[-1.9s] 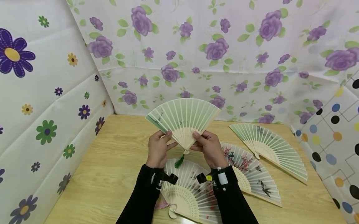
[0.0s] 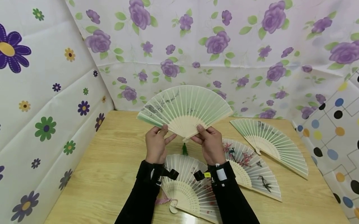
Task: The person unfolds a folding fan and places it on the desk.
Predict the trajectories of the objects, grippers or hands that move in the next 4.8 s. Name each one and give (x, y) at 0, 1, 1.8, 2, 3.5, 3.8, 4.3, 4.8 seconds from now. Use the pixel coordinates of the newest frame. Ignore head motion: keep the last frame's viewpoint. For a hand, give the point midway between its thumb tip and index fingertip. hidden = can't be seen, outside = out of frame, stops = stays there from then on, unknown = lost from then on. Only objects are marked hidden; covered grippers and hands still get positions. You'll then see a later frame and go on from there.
light green folding fan with green tassel: (185, 110) (185, 109) (184, 107) (185, 108) (184, 105) (166, 107) (138, 123) hidden
left hand: (166, 127) (164, 126) (162, 127) (163, 126) (161, 125) (146, 129) (123, 143) unknown
right hand: (195, 125) (195, 124) (196, 124) (197, 125) (199, 125) (181, 121) (154, 127) unknown

